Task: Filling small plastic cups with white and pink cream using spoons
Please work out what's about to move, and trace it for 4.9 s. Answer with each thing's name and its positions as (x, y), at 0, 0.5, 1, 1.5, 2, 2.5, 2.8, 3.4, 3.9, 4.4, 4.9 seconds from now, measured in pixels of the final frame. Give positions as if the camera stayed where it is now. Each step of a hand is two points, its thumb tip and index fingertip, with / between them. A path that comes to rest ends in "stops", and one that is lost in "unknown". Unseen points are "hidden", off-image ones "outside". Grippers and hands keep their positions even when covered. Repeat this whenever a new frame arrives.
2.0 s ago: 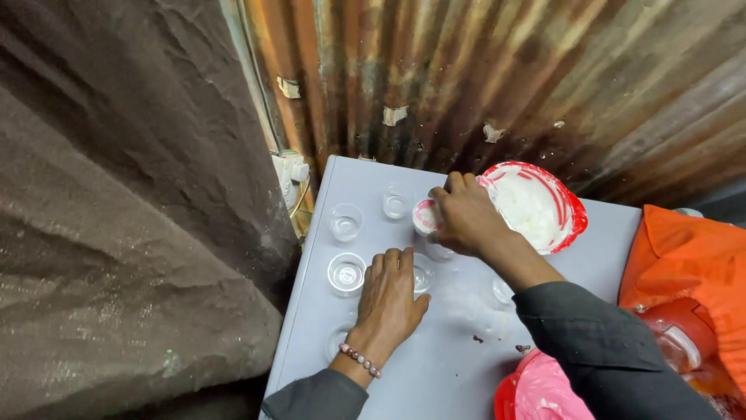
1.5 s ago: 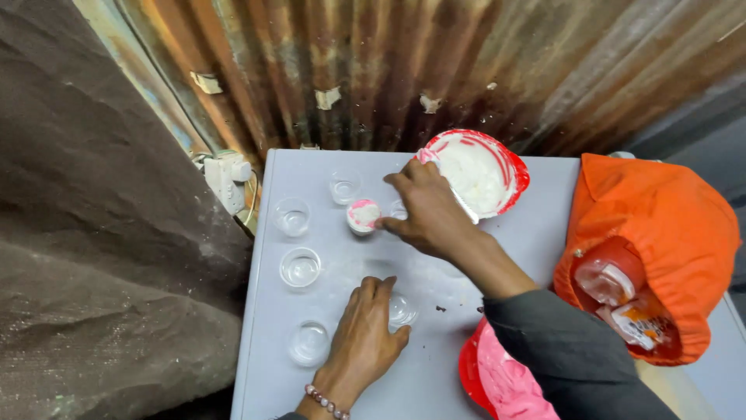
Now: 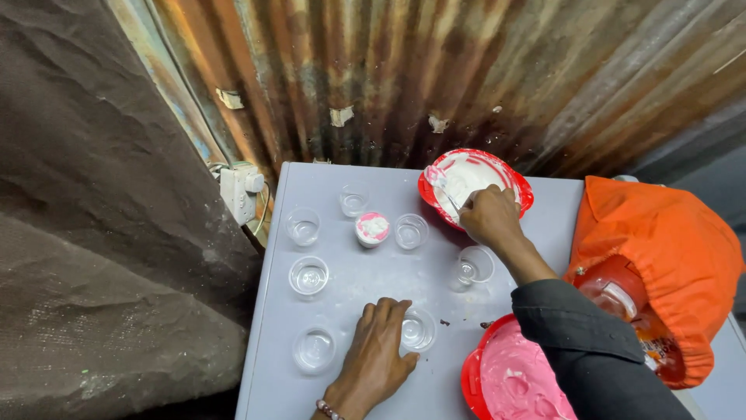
small clear plastic cup: (415, 330) (416, 326) (420, 307) (419, 309) (418, 310) (415, 309) (418, 310) (420, 306) (411, 299) (436, 275) (460, 237)
metal spoon: (449, 197) (471, 181) (475, 315) (447, 326) (463, 333) (477, 338) (500, 321) (462, 327) (512, 316) (527, 194) (494, 197)
left hand: (416, 355)/(410, 302) (419, 351)/(411, 303) (430, 335)/(419, 288) (432, 337)/(424, 281) (427, 337)/(421, 284) (422, 336)/(416, 282) (425, 337)/(420, 285) (438, 331)/(423, 273) (427, 323)/(412, 274) (449, 300)/(435, 253) (474, 257)/(454, 218)
right hand: (478, 213)/(471, 221) (486, 203)/(484, 208) (522, 332)/(511, 321) (496, 361)/(474, 330) (513, 359)/(492, 337) (535, 358)/(512, 339) (561, 345)/(536, 331) (516, 365)/(497, 331) (589, 343)/(563, 327) (580, 207)/(555, 194) (526, 211)/(519, 206)

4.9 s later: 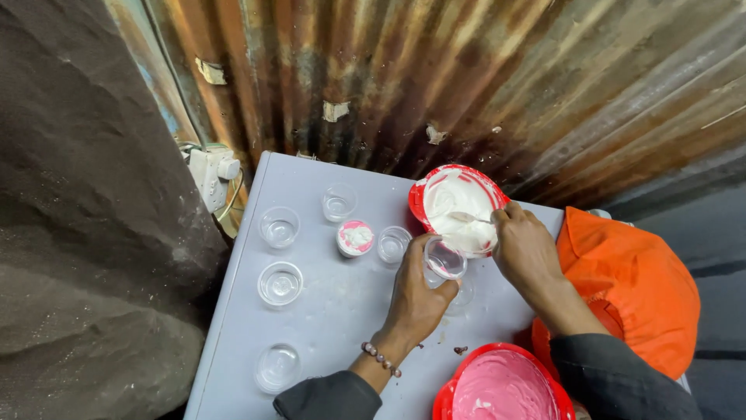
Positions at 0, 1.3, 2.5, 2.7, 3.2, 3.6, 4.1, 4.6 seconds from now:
small clear plastic cup: (443, 261) (440, 263) (449, 273) (447, 270) (421, 272) (396, 325) (385, 337) (388, 339)
metal spoon: (478, 219) (492, 255) (486, 311) (488, 317) (541, 328) (500, 282) (479, 263) (476, 264)
left hand: (455, 284)/(439, 241) (456, 287)/(439, 243) (470, 298)/(447, 241) (460, 293)/(445, 239) (447, 296)/(424, 255) (410, 350)/(403, 300) (396, 358)/(390, 309) (396, 361)/(392, 313)
right hand: (508, 239)/(501, 231) (518, 286)/(507, 266) (512, 366)/(496, 316) (520, 374)/(500, 327) (582, 373)/(564, 340) (510, 317)/(498, 292) (487, 285)/(478, 269) (488, 283)/(482, 266)

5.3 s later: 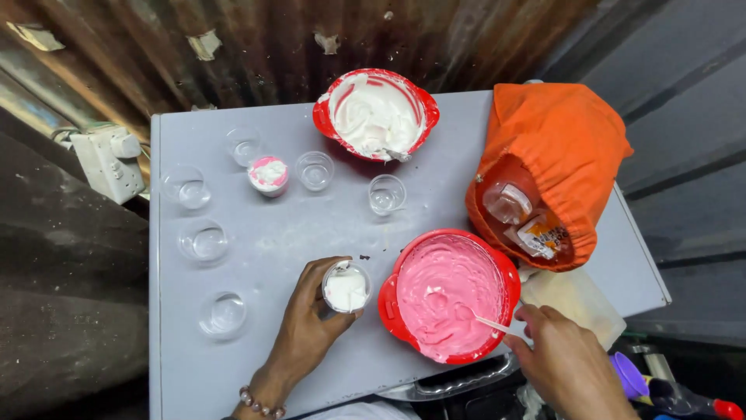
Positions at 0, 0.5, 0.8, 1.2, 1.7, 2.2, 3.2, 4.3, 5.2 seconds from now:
small clear plastic cup: (345, 288) (362, 301) (367, 304) (366, 299) (386, 298) (392, 304) (362, 294) (382, 277) (395, 251)
white plastic spoon: (492, 324) (460, 323) (440, 340) (448, 324) (443, 303) (433, 306) (442, 313) (465, 303) (427, 286)
left hand: (358, 311)/(349, 262) (377, 320)/(369, 272) (380, 322)/(373, 275) (380, 318)/(371, 273) (393, 328)/(396, 274) (381, 335)/(397, 283) (391, 318)/(360, 268) (414, 304)/(374, 255) (406, 285)/(390, 232)
right hand: (507, 336)/(517, 321) (482, 343)/(478, 331) (458, 356)/(450, 348) (473, 344)/(464, 337) (485, 329)/(477, 319) (476, 315)/(472, 308) (465, 334)/(462, 324) (497, 332)/(489, 324) (472, 318)/(467, 310)

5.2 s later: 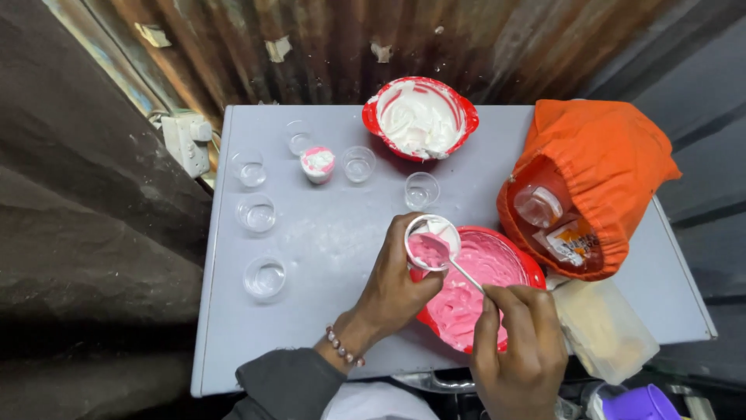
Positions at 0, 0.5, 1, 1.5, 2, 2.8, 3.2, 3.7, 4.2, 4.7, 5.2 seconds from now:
small clear plastic cup: (431, 244) (398, 261) (397, 274) (405, 267) (430, 266) (413, 264) (383, 255) (366, 241) (361, 232) (362, 228) (364, 224)
metal spoon: (427, 150) (427, 150) (427, 150) (427, 150) (427, 150) (427, 150) (427, 150) (427, 150) (434, 146) (420, 135) (431, 149)
white plastic spoon: (459, 270) (493, 309) (459, 327) (479, 311) (462, 292) (482, 286) (505, 325) (499, 323) stops
left hand: (438, 277)/(428, 226) (423, 285)/(395, 238) (405, 300)/(398, 256) (416, 293)/(406, 248) (443, 291)/(430, 247) (435, 290)/(404, 245) (407, 283)/(391, 243) (380, 264)/(366, 223) (374, 249)/(361, 210) (375, 249)/(361, 207) (372, 246)/(360, 202)
right hand: (498, 306)/(495, 298) (518, 331)/(512, 322) (477, 341)/(471, 333) (498, 334)/(493, 327) (503, 317)/(498, 305) (510, 314)/(503, 306) (533, 346)/(530, 337) (482, 249)/(488, 236) (458, 152)/(454, 147) (454, 150)/(442, 137) (453, 160)/(443, 153)

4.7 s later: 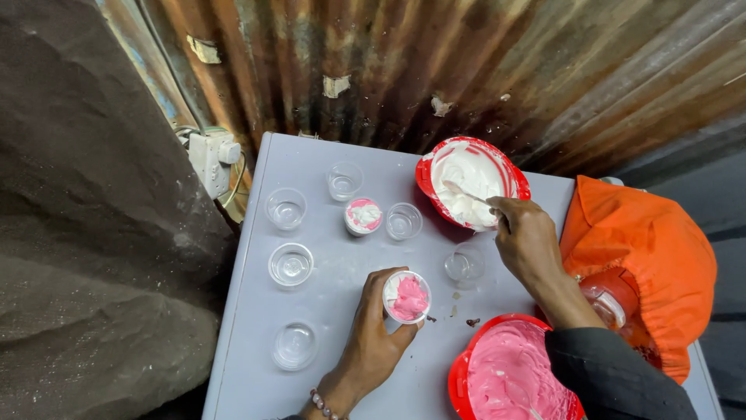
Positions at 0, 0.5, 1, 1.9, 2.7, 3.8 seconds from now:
small clear plastic cup: (406, 297) (409, 294) (413, 276) (438, 273) (435, 267) (398, 309)
metal spoon: (472, 197) (483, 215) (505, 214) (512, 302) (519, 289) (477, 227)
left hand: (418, 322)/(408, 274) (415, 320)/(407, 268) (429, 302)/(411, 258) (458, 302)/(432, 252) (454, 304)/(431, 254) (411, 334)/(395, 292)
right hand: (503, 217)/(490, 200) (501, 228)/(490, 217) (544, 257)/(534, 238) (579, 377)/(568, 345) (577, 357)/(571, 334) (513, 278)/(515, 252)

